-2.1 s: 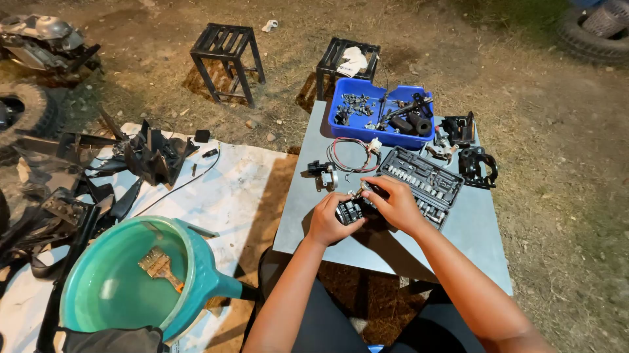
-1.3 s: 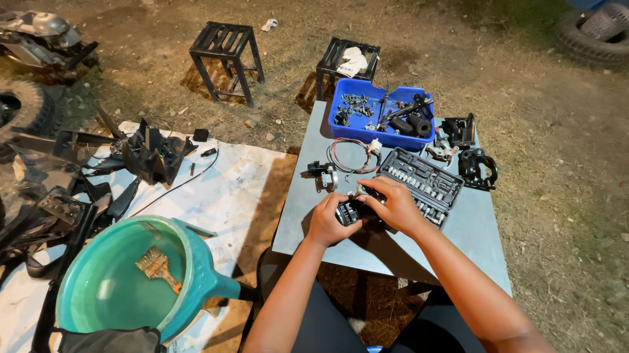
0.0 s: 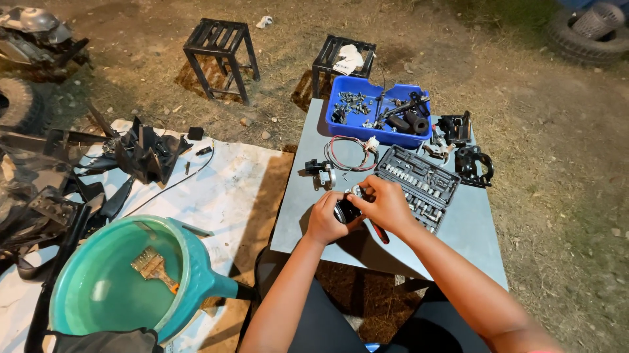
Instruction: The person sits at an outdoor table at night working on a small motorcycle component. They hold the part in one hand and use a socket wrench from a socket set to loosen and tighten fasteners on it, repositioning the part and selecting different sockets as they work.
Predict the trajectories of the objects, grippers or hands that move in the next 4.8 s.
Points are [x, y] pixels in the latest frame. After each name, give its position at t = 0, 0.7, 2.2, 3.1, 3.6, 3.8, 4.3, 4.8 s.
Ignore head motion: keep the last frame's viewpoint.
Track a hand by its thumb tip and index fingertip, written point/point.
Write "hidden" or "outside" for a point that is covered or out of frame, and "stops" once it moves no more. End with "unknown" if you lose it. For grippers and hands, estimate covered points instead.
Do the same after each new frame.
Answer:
ratchet wrench with red and black handle: [374, 225] [354, 194] hidden hidden hidden [357, 197] [355, 192] [379, 217]
right hand: [351, 198]/[362, 189] [362, 197]/[348, 191] [364, 195]/[356, 193] [358, 196]/[347, 190] [361, 194]/[351, 190] [359, 192]/[350, 191] [360, 195]/[357, 189] [351, 200]/[359, 188]

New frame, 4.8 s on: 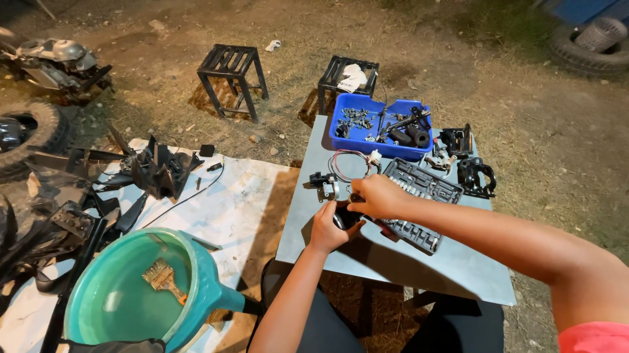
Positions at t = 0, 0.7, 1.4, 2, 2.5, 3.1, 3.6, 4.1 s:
ratchet wrench with red and black handle: [380, 227] [369, 217] [368, 217] [367, 228] hidden hidden [369, 219] [357, 195]
right hand: [352, 210]/[361, 198] [351, 210]/[357, 197] [352, 206]/[355, 196] [347, 205]/[360, 196] [358, 204]/[348, 196] [356, 201]/[347, 199] [352, 209]/[348, 198] [350, 207]/[347, 187]

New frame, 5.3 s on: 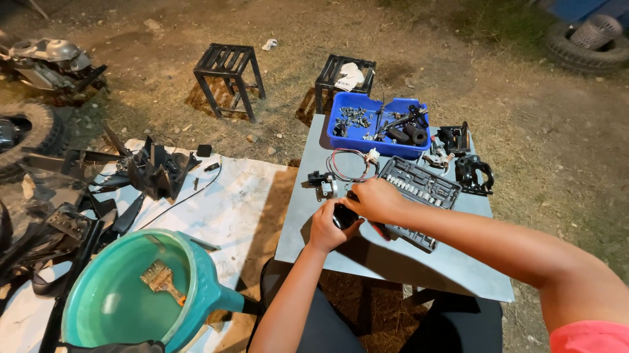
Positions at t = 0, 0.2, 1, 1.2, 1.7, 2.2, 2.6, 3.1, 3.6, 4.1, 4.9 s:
ratchet wrench with red and black handle: [376, 227] [374, 216] [362, 172] [360, 161] [370, 225] [371, 224] [372, 224] [371, 222] [371, 221] [371, 219] [347, 201]
right hand: [343, 202]/[362, 201] [351, 211]/[355, 197] [346, 211]/[350, 198] [352, 207]/[349, 197] [338, 200]/[357, 199] [351, 205]/[348, 195] [340, 201]/[359, 199] [344, 207]/[350, 192] [345, 203]/[350, 193] [338, 203]/[340, 187] [346, 209]/[340, 196]

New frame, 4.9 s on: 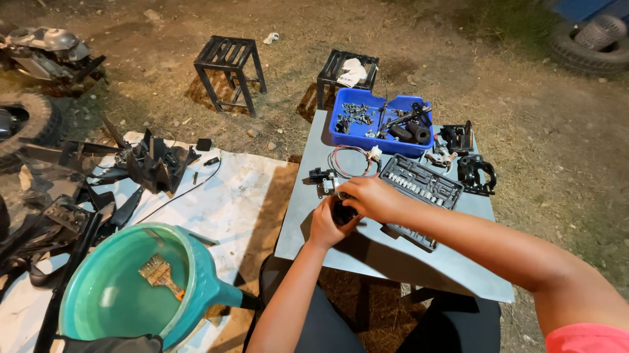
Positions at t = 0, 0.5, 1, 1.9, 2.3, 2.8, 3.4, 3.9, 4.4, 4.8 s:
ratchet wrench with red and black handle: [348, 198] [351, 186] [356, 180] [358, 177] [359, 180] [354, 184] [353, 181] [365, 175] [403, 193] [374, 187]
right hand: [347, 206]/[341, 192] [347, 194]/[351, 183] [355, 188]/[345, 180] [350, 185]/[351, 175] [350, 190]/[352, 179] [357, 192]/[344, 185] [349, 192]/[343, 182] [350, 181]/[358, 179] [349, 194]/[358, 192] [360, 190]/[369, 190]

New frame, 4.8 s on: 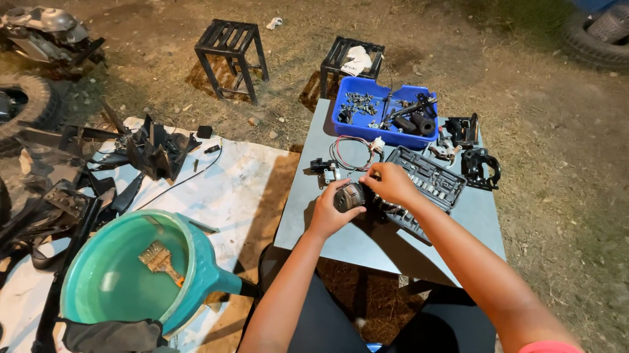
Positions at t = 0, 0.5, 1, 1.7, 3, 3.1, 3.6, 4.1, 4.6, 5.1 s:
small black and metal motorcycle component: [350, 197] [351, 198] [342, 204] [344, 201] [336, 197] [335, 196] [341, 196] [345, 196] [343, 197] [329, 192]
ratchet wrench with red and black handle: [375, 176] [383, 182] [371, 188] [372, 187] [368, 170] [373, 169] [362, 176] [402, 210] [394, 211] [386, 205]
left hand: [364, 210]/[347, 180] [360, 205]/[350, 180] [344, 196]/[341, 183] [344, 196]/[341, 181] [325, 195]/[326, 180] [323, 195]/[325, 179] [330, 200]/[329, 178] [355, 207]/[342, 180] [353, 208]/[337, 183] [331, 199]/[321, 180]
right hand: [361, 180]/[370, 180] [368, 188]/[368, 188] [355, 190]/[361, 197] [358, 191]/[363, 196] [360, 172]/[360, 167] [367, 170]/[368, 166] [357, 181]/[356, 174] [402, 178]/[384, 174] [389, 195]/[378, 191] [380, 202]/[371, 198]

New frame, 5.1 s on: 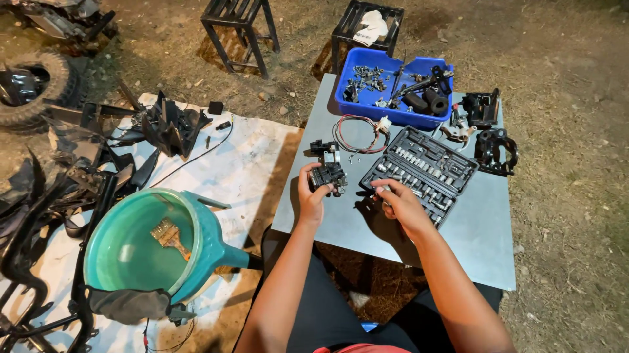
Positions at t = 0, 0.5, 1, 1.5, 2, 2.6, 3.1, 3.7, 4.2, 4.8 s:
small black and metal motorcycle component: [327, 177] [327, 183] [324, 180] [321, 180] [309, 176] [313, 176] [311, 176] [309, 177] stops
ratchet wrench with red and black handle: [385, 193] [356, 195] [347, 210] [356, 201] [364, 147] [391, 159] [403, 161] [388, 180] [376, 194] [389, 169]
left hand: [330, 185]/[320, 165] [313, 177]/[321, 165] [310, 174]/[321, 167] [304, 173]/[315, 168] [290, 171]/[306, 163] [294, 172]/[310, 163] [293, 173]/[308, 166] [291, 173]/[306, 166] [286, 175]/[303, 165] [285, 175]/[302, 168]
right hand: [379, 190]/[371, 185] [344, 199]/[345, 185] [331, 213]/[347, 170] [336, 208]/[343, 168] [355, 153]/[358, 148] [353, 159]/[349, 150] [358, 159]/[363, 151] [346, 183]/[347, 178] [332, 192]/[333, 186] [371, 170]/[371, 173]

